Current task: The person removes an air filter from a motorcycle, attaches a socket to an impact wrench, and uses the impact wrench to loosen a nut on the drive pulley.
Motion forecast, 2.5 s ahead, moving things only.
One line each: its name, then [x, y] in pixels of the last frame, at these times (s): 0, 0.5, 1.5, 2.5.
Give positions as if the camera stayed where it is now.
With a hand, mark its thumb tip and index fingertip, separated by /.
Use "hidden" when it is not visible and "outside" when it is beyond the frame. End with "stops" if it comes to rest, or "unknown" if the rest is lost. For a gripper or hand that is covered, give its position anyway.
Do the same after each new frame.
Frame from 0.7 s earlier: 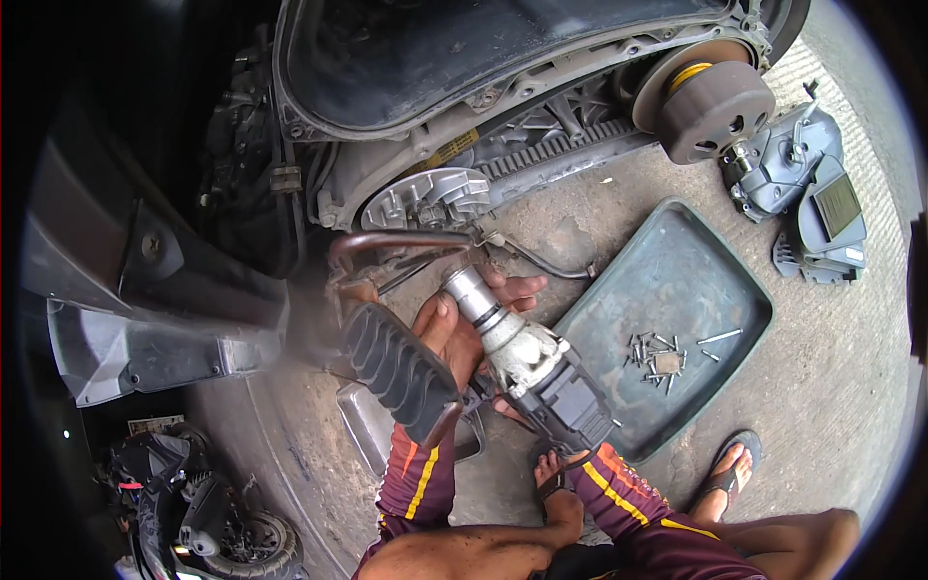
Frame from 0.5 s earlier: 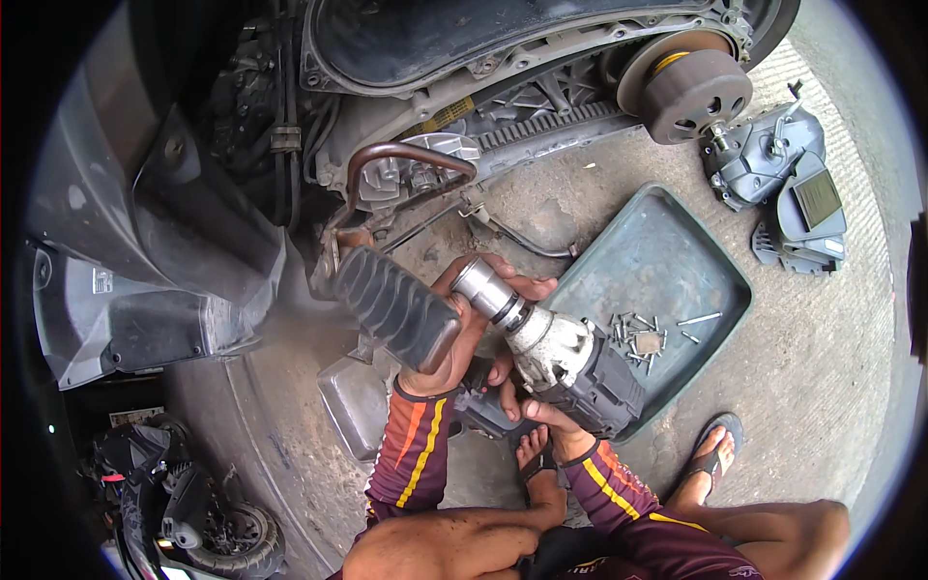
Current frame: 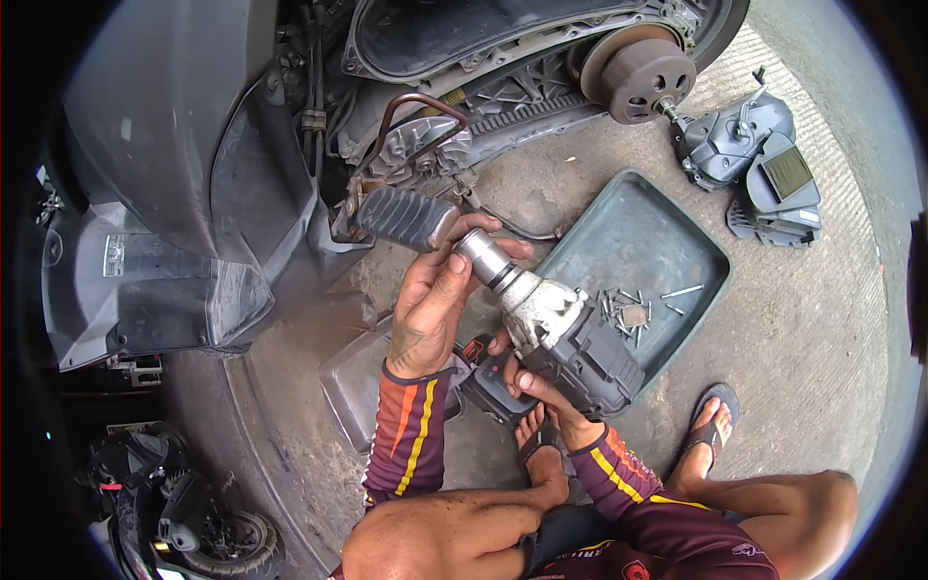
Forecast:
cordless impact wrench with socket: [563, 339] [541, 362] [535, 317] [452, 267]
left hand: [457, 249]/[489, 219] [444, 243]/[481, 258] [450, 230]/[506, 227] [403, 180]/[443, 180]
right hand: [512, 377]/[510, 320] [491, 392]/[488, 344] [492, 349]/[499, 326] [437, 295]/[455, 241]

